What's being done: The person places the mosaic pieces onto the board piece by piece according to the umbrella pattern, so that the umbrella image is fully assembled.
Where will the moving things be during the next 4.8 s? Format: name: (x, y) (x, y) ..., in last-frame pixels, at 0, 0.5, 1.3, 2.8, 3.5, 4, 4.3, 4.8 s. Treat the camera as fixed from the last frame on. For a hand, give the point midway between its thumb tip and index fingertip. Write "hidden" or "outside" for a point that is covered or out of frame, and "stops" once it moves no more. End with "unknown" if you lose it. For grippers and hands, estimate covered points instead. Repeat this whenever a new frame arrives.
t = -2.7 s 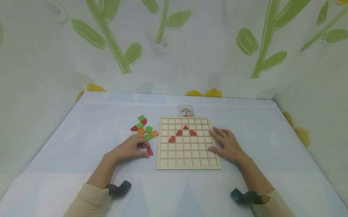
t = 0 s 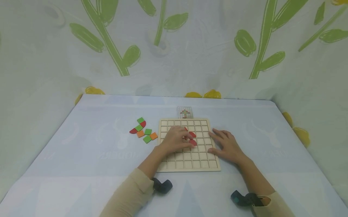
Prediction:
red quarter-circle tile: (193, 143) (200, 141) stops
left hand: (192, 143) (199, 141) (200, 141) (183, 139) (164, 133) (150, 129) (144, 124) (143, 125)

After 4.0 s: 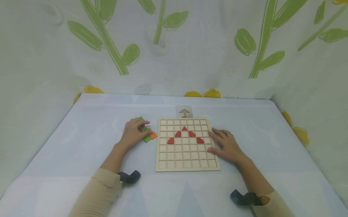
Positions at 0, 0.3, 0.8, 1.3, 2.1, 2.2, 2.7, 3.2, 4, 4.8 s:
red quarter-circle tile: (143, 123) (143, 123) (144, 123) (147, 123) (155, 126) (156, 127) (165, 131) (173, 139) (184, 155) (188, 163)
left hand: (149, 128) (144, 123) (143, 124) (145, 124) (154, 128) (156, 128) (165, 133) (174, 141) (185, 157) (188, 166)

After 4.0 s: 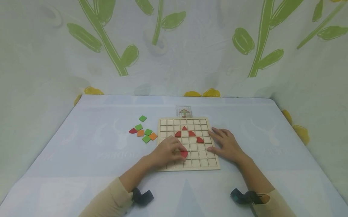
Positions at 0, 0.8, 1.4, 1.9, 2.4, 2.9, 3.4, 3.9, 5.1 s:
red quarter-circle tile: (184, 154) (188, 162) stops
left hand: (185, 157) (188, 166) (187, 165) (182, 163) (174, 159) (165, 150) (157, 143) (146, 136) (131, 132)

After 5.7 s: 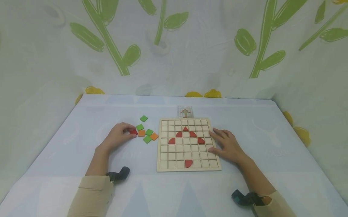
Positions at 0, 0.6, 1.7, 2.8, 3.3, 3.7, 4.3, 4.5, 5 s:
red quarter-circle tile: (134, 132) (135, 131) (152, 136) (175, 155) (180, 162) stops
left hand: (134, 133) (136, 133) (153, 139) (177, 157) (182, 165) (183, 166) (182, 166) (182, 165) (177, 157)

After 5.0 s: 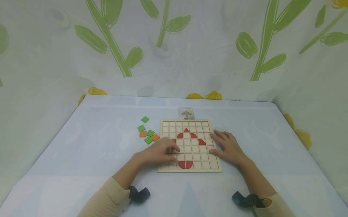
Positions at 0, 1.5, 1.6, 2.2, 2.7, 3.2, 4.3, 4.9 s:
orange square tile: (156, 137) (156, 137) (156, 137) (156, 137) (156, 137) (158, 137) (175, 141) (185, 141)
left hand: (177, 158) (155, 137) (155, 137) (153, 138) (153, 138) (155, 138) (172, 143) (182, 142)

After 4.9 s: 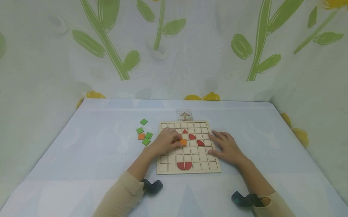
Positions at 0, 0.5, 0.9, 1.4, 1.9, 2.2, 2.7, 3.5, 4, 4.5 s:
left hand: (181, 143) (184, 144) (183, 144) (179, 142) (170, 141) (164, 139) (152, 137) (140, 137) (138, 138) (143, 138)

